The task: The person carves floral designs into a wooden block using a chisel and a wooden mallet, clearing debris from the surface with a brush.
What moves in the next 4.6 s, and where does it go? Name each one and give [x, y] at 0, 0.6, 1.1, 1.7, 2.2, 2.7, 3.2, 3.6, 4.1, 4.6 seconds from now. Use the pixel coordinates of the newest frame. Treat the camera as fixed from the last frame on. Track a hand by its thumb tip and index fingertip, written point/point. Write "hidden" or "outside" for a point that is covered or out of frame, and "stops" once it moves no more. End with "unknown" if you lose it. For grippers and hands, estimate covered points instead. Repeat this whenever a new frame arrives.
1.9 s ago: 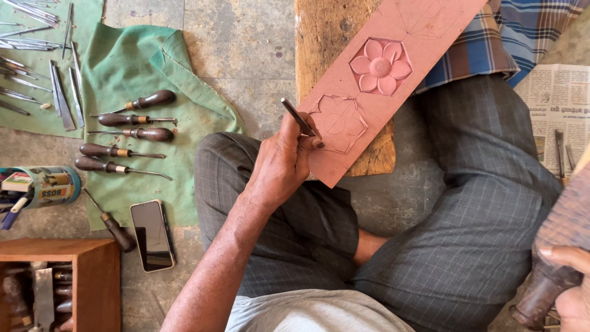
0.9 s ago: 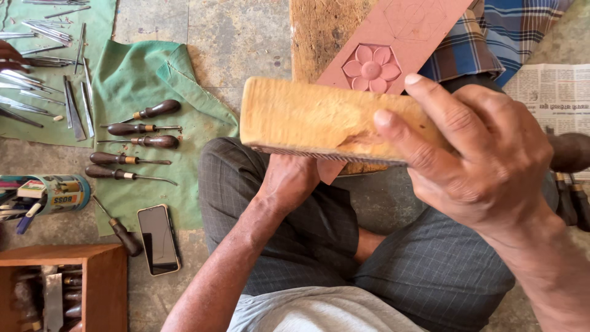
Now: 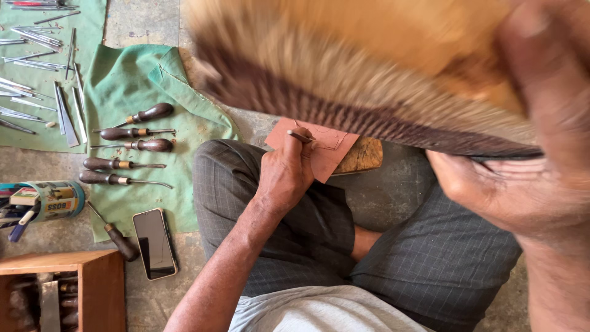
thin steel chisel: [301, 137] [298, 138] [307, 137] [296, 141] [302, 138] [322, 119] [316, 102] [337, 100] [340, 102] [344, 109]
two-tone wooden mallet: [415, 74] [406, 100] [413, 68] [403, 97] [415, 67] [429, 105] [589, 215] [589, 208] [578, 201] [532, 190]
left hand: [311, 145]/[304, 139] [311, 143]/[303, 135] [314, 145]/[308, 140] [312, 141]/[303, 133] [316, 142]/[307, 138] [318, 139]/[313, 130] [314, 126]/[320, 109] [327, 128]/[333, 116] [327, 126]/[335, 120] [324, 131]/[336, 121]
right hand: [416, 138]/[429, 86] [419, 137]/[444, 85] [401, 131]/[419, 91] [422, 129]/[433, 80] [427, 128]/[448, 87] [443, 153]/[478, 114] [548, 258]/[576, 224] [552, 256]/[584, 226] [538, 244]/[569, 220] [497, 227]/[550, 176]

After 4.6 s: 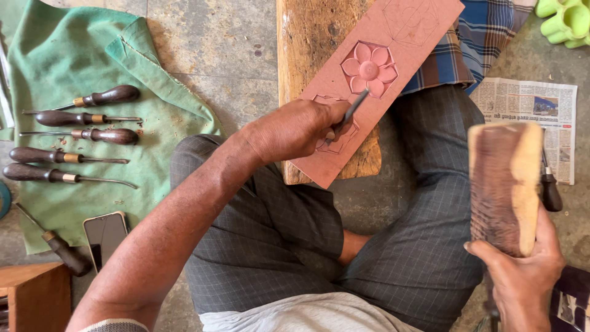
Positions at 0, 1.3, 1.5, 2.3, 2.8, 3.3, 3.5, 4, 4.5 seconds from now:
thin steel chisel: [349, 113] [339, 108] [343, 110] [334, 110] [344, 132] [329, 121] [329, 123] [350, 145] [273, 85]
two-tone wooden mallet: [505, 203] [496, 102] [542, 101] [470, 110] [430, 106] [453, 109] [475, 111] [461, 128] [529, 200]
left hand: [324, 133]/[340, 125] [332, 130]/[334, 124] [329, 131]/[333, 126] [325, 133]/[330, 122] [323, 143]/[339, 129] [312, 138]/[326, 127] [313, 138]/[326, 128] [331, 151]/[335, 139] [285, 91]/[282, 112]
right hand: [474, 234]/[521, 192] [475, 167]/[547, 126] [474, 172]/[526, 137] [463, 154]/[542, 109] [450, 163]/[485, 130] [452, 156]/[534, 122] [464, 159]/[570, 126] [459, 170]/[534, 149] [502, 237]/[529, 204]

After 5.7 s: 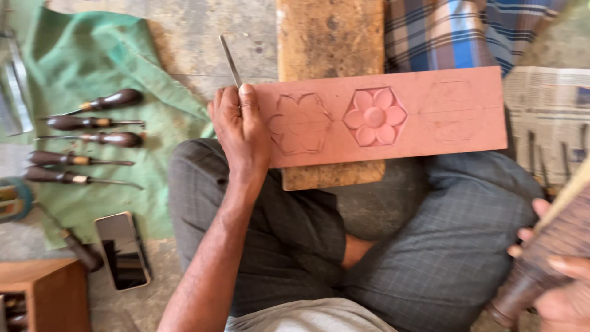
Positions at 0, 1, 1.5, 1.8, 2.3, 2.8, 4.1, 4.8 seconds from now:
thin steel chisel: [235, 74] [263, 86] [286, 87] [285, 91] hidden hidden [292, 90] [289, 92]
two-tone wooden mallet: [558, 240] [538, 267] [537, 263] [505, 188] [370, 49] [380, 56] [424, 56] [389, 60]
left hand: [244, 84]/[247, 105] [288, 99]/[280, 83] [298, 106]/[294, 83] [296, 107]/[293, 91] [297, 116]/[300, 103] [291, 111]/[307, 99] [302, 101]/[296, 93] [296, 104]/[303, 92]
right hand: [561, 257]/[565, 217] [536, 241]/[538, 219] [542, 239]/[541, 218] [480, 214]/[522, 176] [412, 95]/[459, 24] [407, 102]/[443, 48] [426, 106]/[489, 41] [420, 84]/[425, 39]

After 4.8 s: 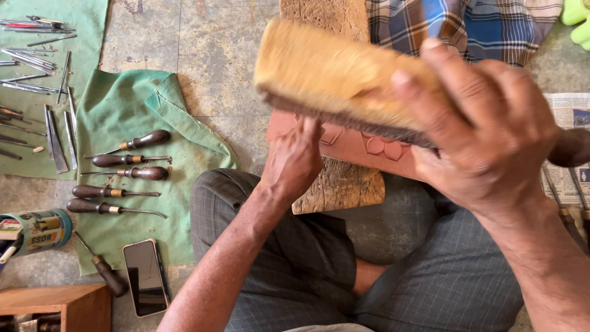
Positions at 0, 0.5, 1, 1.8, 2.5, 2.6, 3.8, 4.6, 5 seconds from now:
thin steel chisel: [300, 124] [298, 126] [290, 124] [276, 122] [338, 108] [338, 108] [346, 120] [355, 140] [334, 112]
two-tone wooden mallet: [383, 92] [405, 83] [392, 104] [573, 281] outside outside [514, 104] [394, 107] [425, 88]
left hand: [307, 135]/[313, 125] [314, 132]/[305, 124] [313, 138]/[315, 125] [294, 133]/[287, 131] [330, 138]/[330, 130] [330, 138]/[330, 131] [332, 143]/[335, 137] [327, 147]/[343, 140] [330, 138]/[328, 129]
right hand: [414, 111]/[408, 75] [422, 127]/[462, 75] [423, 123]/[425, 87] [572, 272]/[578, 239] [584, 284]/outside [589, 279]/outside [505, 223]/[559, 151] [422, 140]/[423, 98] [448, 145]/[478, 91]

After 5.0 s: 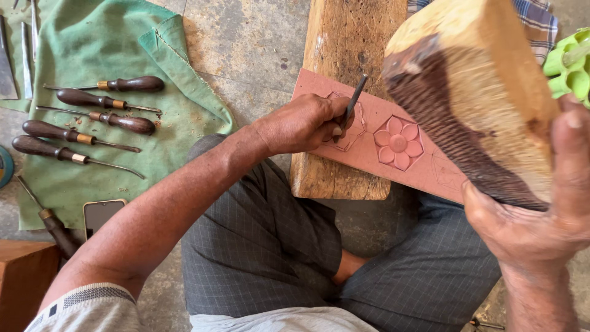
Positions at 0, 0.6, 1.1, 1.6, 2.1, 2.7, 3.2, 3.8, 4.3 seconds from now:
thin steel chisel: [351, 105] [366, 147] [348, 108] [346, 115] [343, 121] [350, 136] [272, 68] [314, 30] [309, 85]
two-tone wooden mallet: [484, 111] [437, 119] [490, 109] [424, 127] [475, 119] [450, 132] [512, 143] [435, 257] [495, 285]
pink board with carved flowers: [398, 143] [398, 143] [398, 143] [398, 143] [398, 143] [398, 143] [389, 133] [360, 161] [384, 167]
left hand: [339, 132]/[341, 122] [333, 139]/[352, 136] [337, 132]/[336, 124] [318, 145]/[352, 128] [319, 141]/[334, 128] [320, 150]/[339, 133] [299, 83]/[294, 77] [322, 54]/[321, 44] [323, 108]/[321, 89]
right hand: [477, 170]/[562, 133] [453, 155]/[497, 127] [478, 167]/[561, 127] [444, 158]/[483, 145] [460, 171]/[563, 149] [445, 172]/[513, 136] [490, 184]/[508, 147] [440, 274]/[424, 244] [489, 259]/[494, 244]

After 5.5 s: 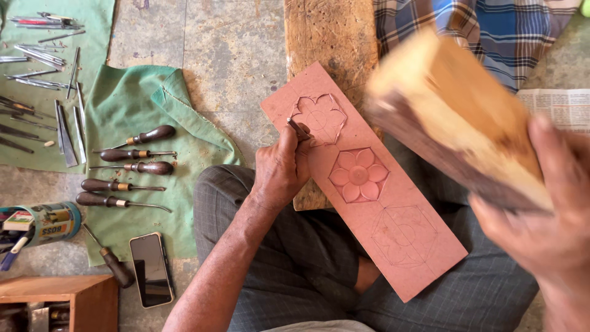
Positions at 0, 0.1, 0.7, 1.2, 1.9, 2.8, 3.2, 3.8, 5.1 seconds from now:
thin steel chisel: [299, 129] [301, 129] [303, 132] [288, 133] [304, 130] [300, 129] [298, 128] hidden [334, 101]
two-tone wooden mallet: [470, 134] [452, 93] [400, 102] [398, 80] [395, 100] [387, 104] [398, 90] [377, 110] [490, 136]
left hand: [310, 142]/[303, 133] [311, 143]/[303, 135] [308, 139]/[303, 128] [307, 138]/[297, 132] [312, 134]/[306, 126] [318, 131]/[314, 115] [315, 131]/[307, 127] [318, 134]/[309, 121] [329, 126]/[334, 115]
right hand: [484, 189]/[547, 116] [468, 157]/[535, 83] [416, 136]/[445, 83] [412, 127]/[460, 55] [416, 123]/[426, 81] [411, 118]/[403, 85] [425, 123]/[448, 79] [392, 130]/[398, 95] [479, 194]/[550, 125]

